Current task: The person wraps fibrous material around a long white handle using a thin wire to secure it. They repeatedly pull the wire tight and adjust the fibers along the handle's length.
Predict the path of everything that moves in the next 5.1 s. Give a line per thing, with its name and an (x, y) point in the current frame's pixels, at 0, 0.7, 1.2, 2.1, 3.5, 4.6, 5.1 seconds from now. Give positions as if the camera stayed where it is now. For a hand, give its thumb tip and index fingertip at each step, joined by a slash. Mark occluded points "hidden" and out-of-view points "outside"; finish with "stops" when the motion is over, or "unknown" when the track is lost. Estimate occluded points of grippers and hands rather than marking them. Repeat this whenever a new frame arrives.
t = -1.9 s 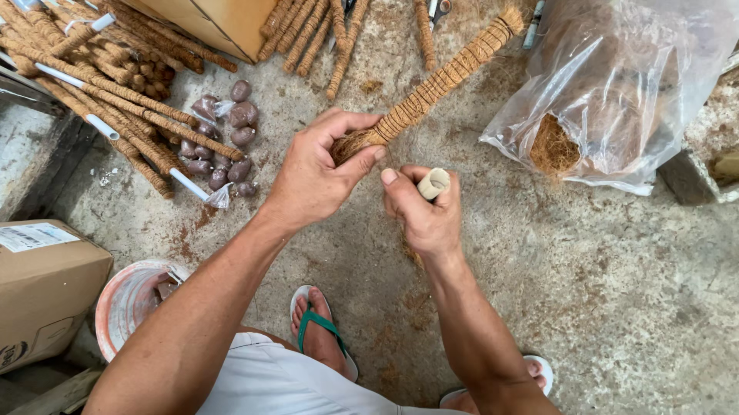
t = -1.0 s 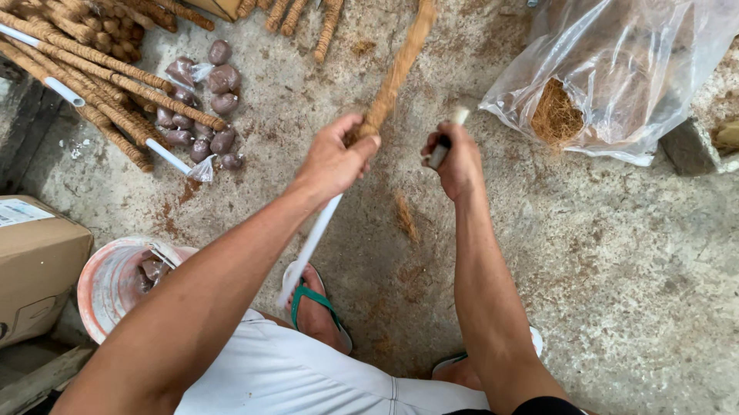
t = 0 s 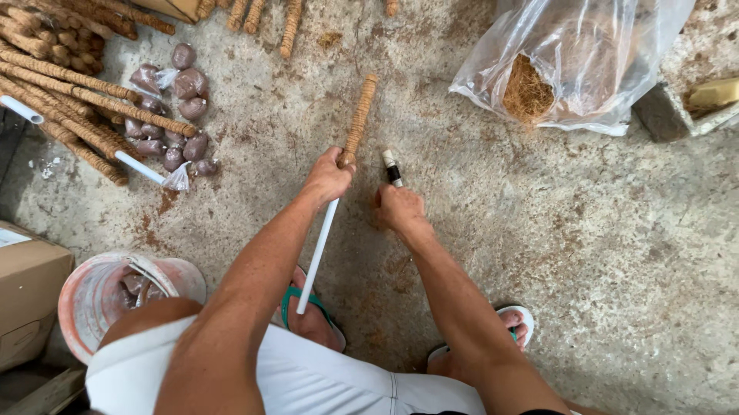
white pole partly wrapped in coir: (341, 184) (352, 168) stops
small tuft of coir fiber: (379, 207) (407, 140) (456, 103) (441, 107) (475, 130) hidden hidden
clear plastic bag of coir: (572, 55) (572, 55) (572, 55) (572, 55) outside outside outside
large clump of coir fiber: hidden hidden hidden hidden hidden (551, 83) (594, 96)
left hand: (353, 166)/(348, 159) (388, 127)/(381, 129) (432, 122)/(427, 121) (436, 120)/(428, 121) (447, 147)/(447, 144) (522, 107)/(521, 104) (512, 112)/(515, 107)
right hand: (380, 210)/(381, 202) (419, 142)/(426, 126) (440, 131)/(450, 108) (452, 124)/(448, 122) (573, 83)/(575, 76) (554, 115)/(564, 103) (633, 106)/(626, 101)

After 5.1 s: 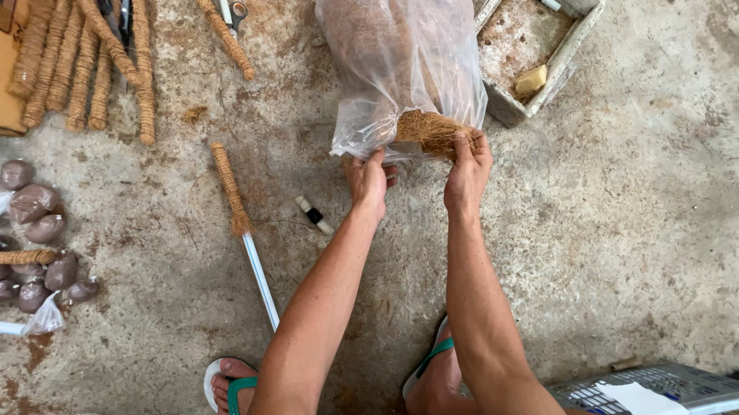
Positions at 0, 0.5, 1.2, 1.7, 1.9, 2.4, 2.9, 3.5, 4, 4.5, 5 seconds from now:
clear plastic bag of coir: (406, 67) (404, 74) (397, 76) (396, 71) (397, 70) (400, 79) (398, 77) (395, 80) (385, 60) (391, 59) (347, 90)
large clump of coir fiber: (433, 130) (404, 131) (421, 136) (405, 128) (402, 130) (395, 145) (400, 147) (420, 152) (444, 135) (527, 51) (332, 88)
left hand: (378, 154)/(380, 149) (381, 152)/(376, 147) (366, 140)/(378, 154) (385, 145)/(379, 143) (389, 145)/(380, 142) (370, 152)/(374, 152) (369, 149)/(375, 144) (354, 142)/(366, 148) (349, 143)/(359, 147) (373, 159)/(383, 168) (316, 102)/(331, 83)
right hand: (462, 132)/(456, 129) (398, 153)/(408, 122) (448, 135)/(453, 138) (412, 153)/(412, 144) (392, 150)/(401, 145) (400, 144)/(404, 138) (397, 155)/(403, 126) (452, 146)/(445, 147) (485, 128)/(471, 118) (550, 101)/(562, 65) (371, 122)/(356, 93)

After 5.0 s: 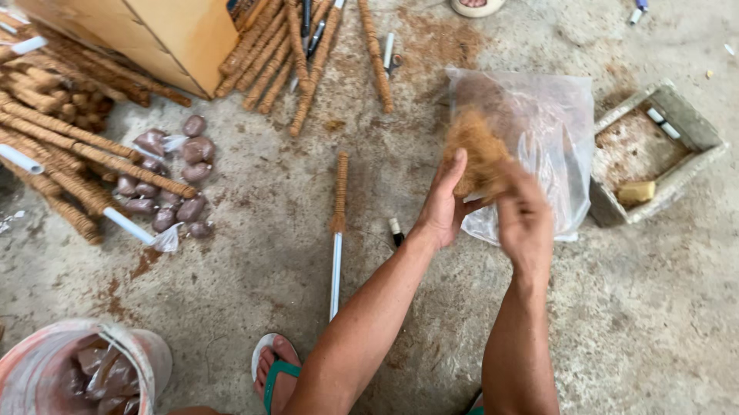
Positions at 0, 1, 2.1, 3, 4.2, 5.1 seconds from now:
large clump of coir fiber: (477, 153) (467, 182) (534, 204) (432, 191) hidden (422, 197)
medium clump of coir fiber: hidden hidden (367, 183) (353, 172) (421, 208) (411, 191)
left hand: (461, 159)/(471, 150) (449, 196)/(443, 168) (350, 190)/(348, 178) (325, 179)/(332, 170) (418, 210)/(412, 194) (405, 207)/(404, 190)
right hand: (501, 188)/(497, 163) (462, 187)/(457, 173) (590, 213)/(573, 192) (420, 210)/(437, 184) (453, 207)/(460, 205) (414, 218)/(418, 216)

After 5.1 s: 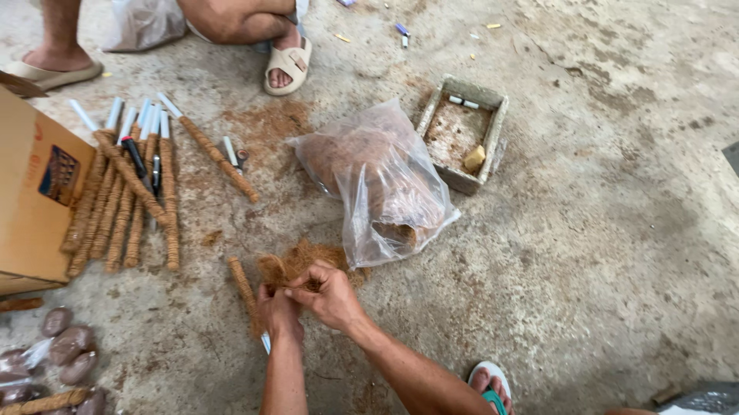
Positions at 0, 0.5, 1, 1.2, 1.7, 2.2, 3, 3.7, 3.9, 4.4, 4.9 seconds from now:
medium clump of coir fiber: (281, 272) (273, 300) (88, 362) (105, 344) (141, 305) (172, 272) (280, 268) (266, 294) (260, 303) (306, 340) outside
left hand: (287, 287)/(280, 273) (274, 291)/(268, 289) (108, 367)/(124, 350) (55, 395)/(76, 376) (84, 328)/(105, 321) (167, 285)/(182, 279) (266, 288)/(247, 269) (258, 321)/(230, 289) (258, 329)/(230, 292) (315, 385)/(296, 341) outside
right hand: (290, 295)/(293, 290) (246, 274)/(240, 267) (126, 356)/(120, 345) (99, 408)/(92, 396) (25, 382)/(20, 371) (123, 314)/(119, 302) (326, 261)/(325, 251) (314, 277)/(314, 265) (319, 296)/(310, 271) (357, 375)/(359, 358) outside

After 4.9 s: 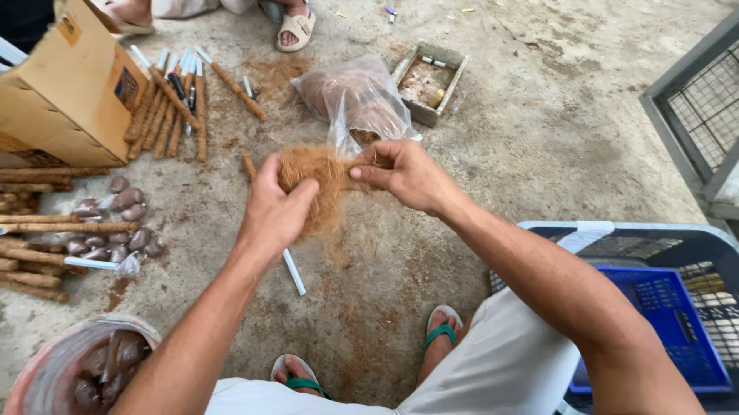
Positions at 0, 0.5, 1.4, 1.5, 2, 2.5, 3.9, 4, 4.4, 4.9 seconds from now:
white pole partly wrapped in coir: (285, 251) (285, 251) (285, 251) (285, 251) (285, 251) (262, 198) (241, 220) (243, 231) (283, 291) (308, 309)
short tube spool of black wire: (316, 189) (316, 189) (316, 189) (316, 189) (316, 189) (316, 189) (326, 268) (336, 286) (359, 315) (356, 315)
medium clump of coir fiber: (314, 184) (309, 199) (267, 246) (282, 247) (391, 240) stops
thin sheet of coir fiber: hidden hidden (425, 120) (429, 117) (423, 132) (376, 197) hidden hidden hidden hidden
left hand: (317, 185)/(308, 165) (296, 223)/(294, 206) (267, 241)/(246, 225) (281, 244)/(263, 232) (342, 227)/(307, 227) (308, 251)/(286, 252) (288, 251)/(282, 255) (289, 254)/(283, 257) (304, 268)/(300, 272) (315, 284)/(315, 283)
right hand: (356, 177)/(360, 179) (361, 188)/(365, 190) (428, 119)/(428, 122) (434, 118)/(435, 119) (429, 136)/(432, 132) (383, 185)/(374, 183) (341, 273)/(351, 271) (352, 291)/(358, 288) (381, 315)/(380, 303) (369, 323)/(373, 308)

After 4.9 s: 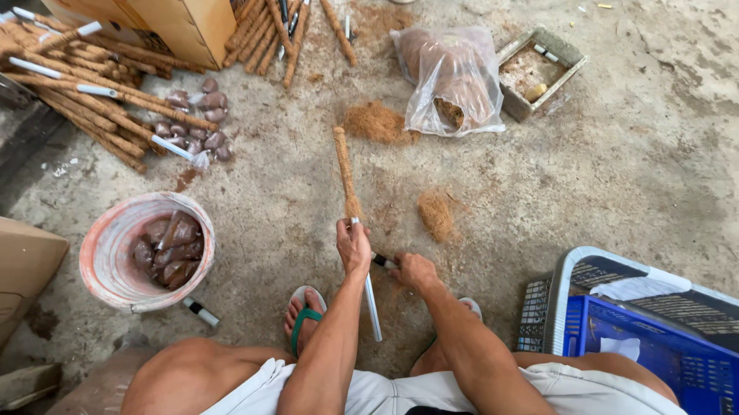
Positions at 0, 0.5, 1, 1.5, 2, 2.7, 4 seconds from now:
white pole partly wrapped in coir: (356, 228) (357, 222) (364, 216) (350, 228) (328, 268) (332, 271) (326, 276)
medium clump of coir fiber: (438, 214) (438, 214) (392, 242) (462, 187) stops
thin sheet of coir fiber: hidden (412, 193) (412, 182) (570, 156) (435, 193) (445, 167) (469, 168)
left hand: (355, 222)/(355, 222) (349, 206)/(361, 211) (366, 206)/(368, 211) (356, 215)/(350, 216) (327, 255)/(313, 256) (418, 222)/(408, 203) (321, 254)/(308, 261)
right hand: (390, 274)/(397, 263) (425, 184)/(418, 176) (419, 176)/(417, 177) (581, 162)/(584, 155) (448, 180)/(443, 183) (469, 155)/(461, 149) (493, 155)/(491, 152)

